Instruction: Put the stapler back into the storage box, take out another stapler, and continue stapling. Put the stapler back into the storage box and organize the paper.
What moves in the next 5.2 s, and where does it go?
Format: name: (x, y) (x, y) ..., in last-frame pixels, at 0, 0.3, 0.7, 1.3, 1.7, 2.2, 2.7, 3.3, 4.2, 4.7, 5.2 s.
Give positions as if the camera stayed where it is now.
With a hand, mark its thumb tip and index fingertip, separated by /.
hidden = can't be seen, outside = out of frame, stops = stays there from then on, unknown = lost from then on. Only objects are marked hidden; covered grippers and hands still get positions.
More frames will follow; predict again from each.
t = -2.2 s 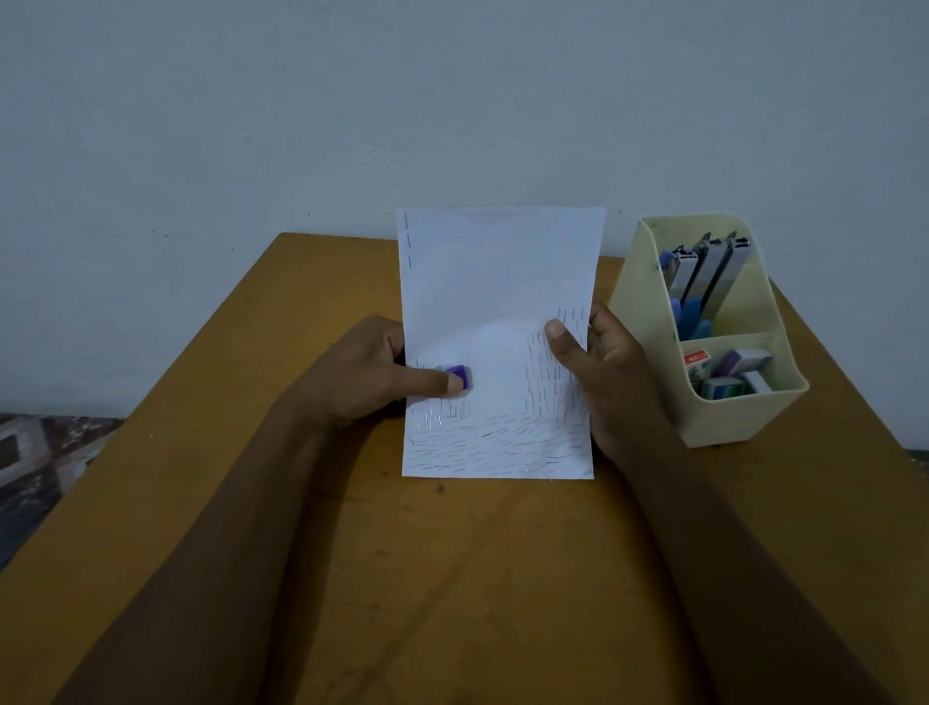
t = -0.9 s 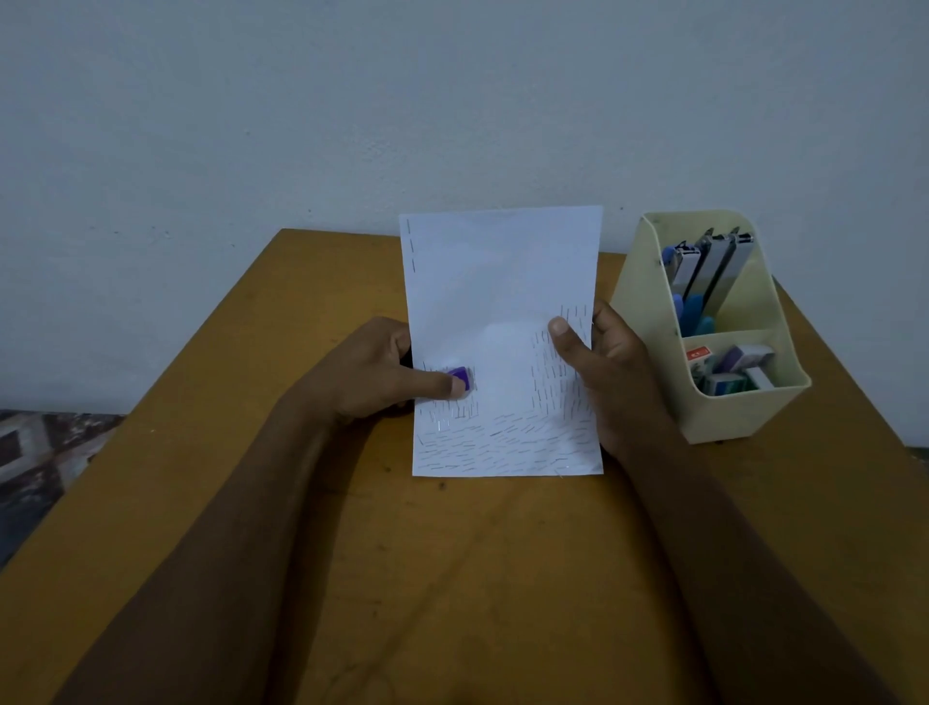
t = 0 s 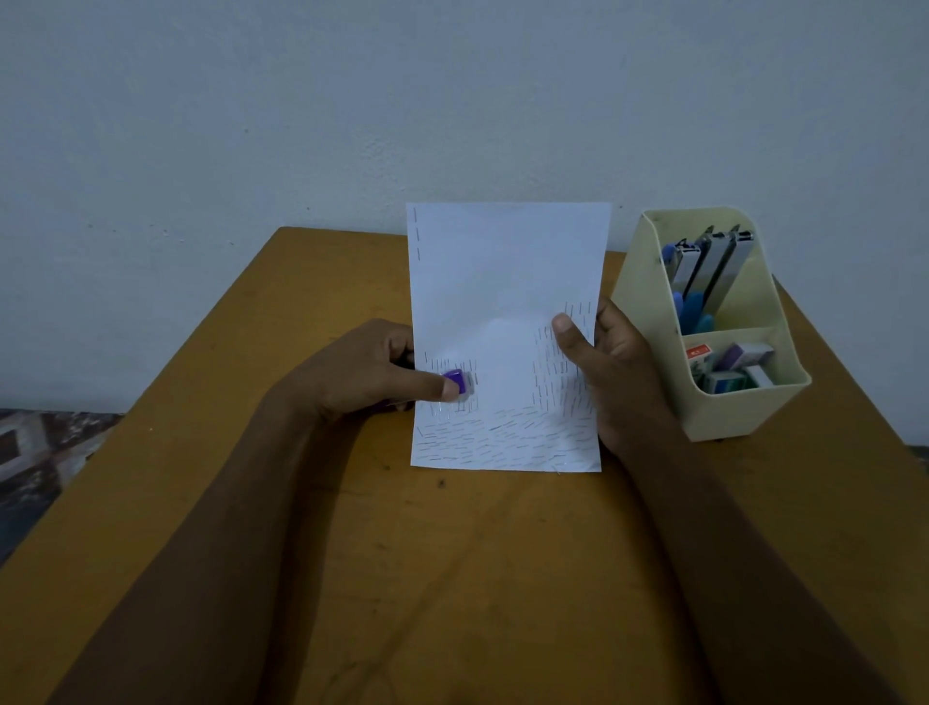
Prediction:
white stapled paper sheet: (507, 337) (506, 337) (507, 337) (511, 336) (510, 337) (506, 341) (502, 349) (449, 416) stops
purple stapler: (418, 390) (419, 390) (424, 387) (413, 400) (413, 393) (415, 393) (388, 336) (348, 270) (457, 334) (506, 324) (749, 219)
left hand: (458, 386)/(463, 374) (461, 386)/(463, 373) (471, 389)/(463, 375) (446, 402)/(464, 382) (457, 388)/(466, 379) (458, 391)/(465, 380) (407, 299)/(421, 308) (375, 262)/(344, 240) (457, 338)/(446, 306) (510, 323)/(506, 282) (751, 221)/(760, 149)
right hand: (556, 316)/(550, 296) (555, 318)/(550, 296) (557, 318)/(552, 296) (558, 317)/(555, 293) (558, 319)/(552, 294) (553, 321)/(548, 299) (549, 323)/(543, 308) (484, 376)/(505, 340) (537, 366)/(538, 343) (570, 332)/(565, 320) (799, 256)/(783, 245)

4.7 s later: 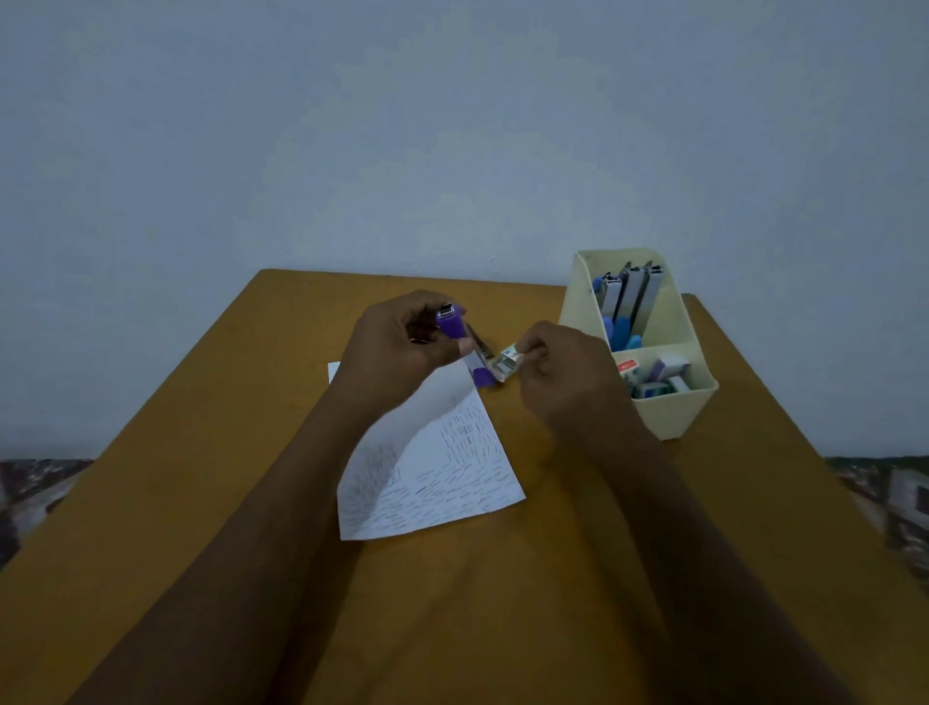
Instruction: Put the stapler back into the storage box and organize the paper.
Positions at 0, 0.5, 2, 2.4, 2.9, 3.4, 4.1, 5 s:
purple stapler: (467, 345) (646, 253) hidden (668, 302) stops
small white and red staple box: (509, 359) (509, 359) (509, 359) (509, 359) (501, 367) (470, 363) (468, 363) (455, 360)
left hand: (470, 343)/(466, 309) (649, 254)/(650, 201) (623, 236)/(636, 210) (461, 292)/(476, 276) (443, 366)/(447, 339) (453, 369)/(452, 340) (434, 363)/(440, 350) (445, 364)/(444, 345)
right hand: (523, 350)/(519, 341) (695, 282)/(684, 273) (680, 276)/(671, 265) (513, 363)/(504, 308) (513, 376)/(493, 346) (480, 390)/(470, 362) (463, 380)/(468, 344) (462, 378)/(463, 353)

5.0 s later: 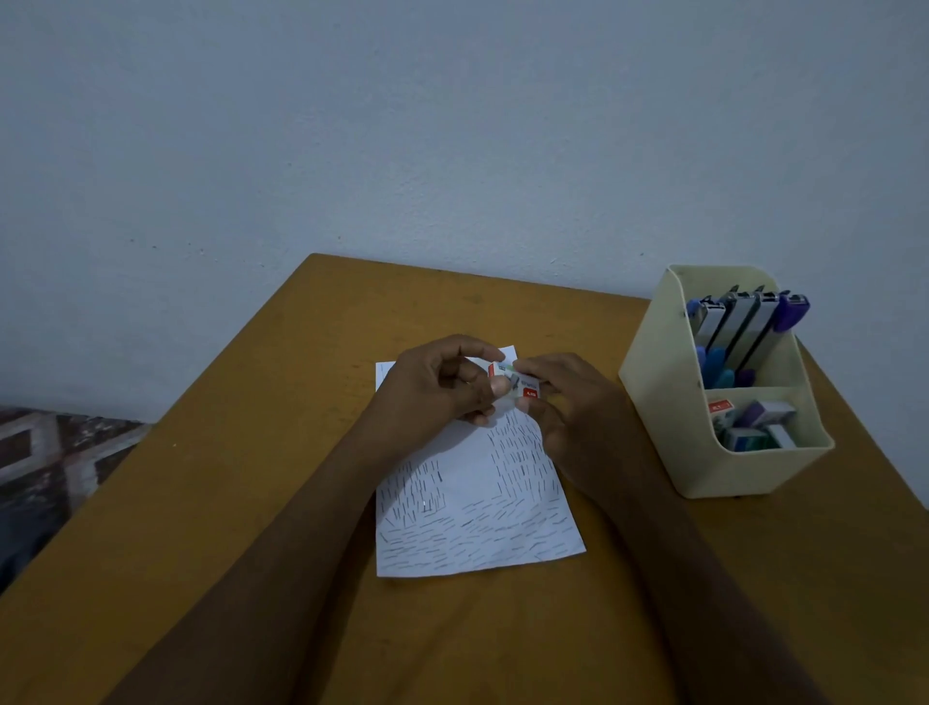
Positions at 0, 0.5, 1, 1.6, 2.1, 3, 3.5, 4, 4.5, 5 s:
white stapled paper sheet: (466, 459) (466, 459) (466, 459) (466, 459) (466, 459) (473, 462) (479, 434) (498, 430) (523, 429) (527, 428)
small white and red staple box: (514, 382) (515, 378) (700, 381) (864, 451) (891, 471) (852, 489) stops
cream plastic storage box: (724, 385) (724, 385) (724, 385) (724, 385) (724, 385) (716, 385) (699, 381) (703, 371) (686, 391) (686, 397)
left hand: (502, 385)/(501, 362) (511, 382)/(513, 345) (637, 336)/(642, 324) (781, 403)/(780, 391) (757, 400)/(770, 388) (500, 478)/(546, 425) (537, 424)/(493, 372) (547, 407)/(497, 363) (545, 406)/(514, 375) (536, 404)/(516, 373)
right hand: (517, 399)/(519, 371) (517, 397)/(522, 361) (640, 382)/(663, 334) (757, 458)/(766, 415) (759, 458)/(781, 423) (768, 392)/(820, 349) (749, 401)/(769, 379) (754, 388)/(784, 371) (732, 407)/(764, 384) (752, 404)/(779, 379)

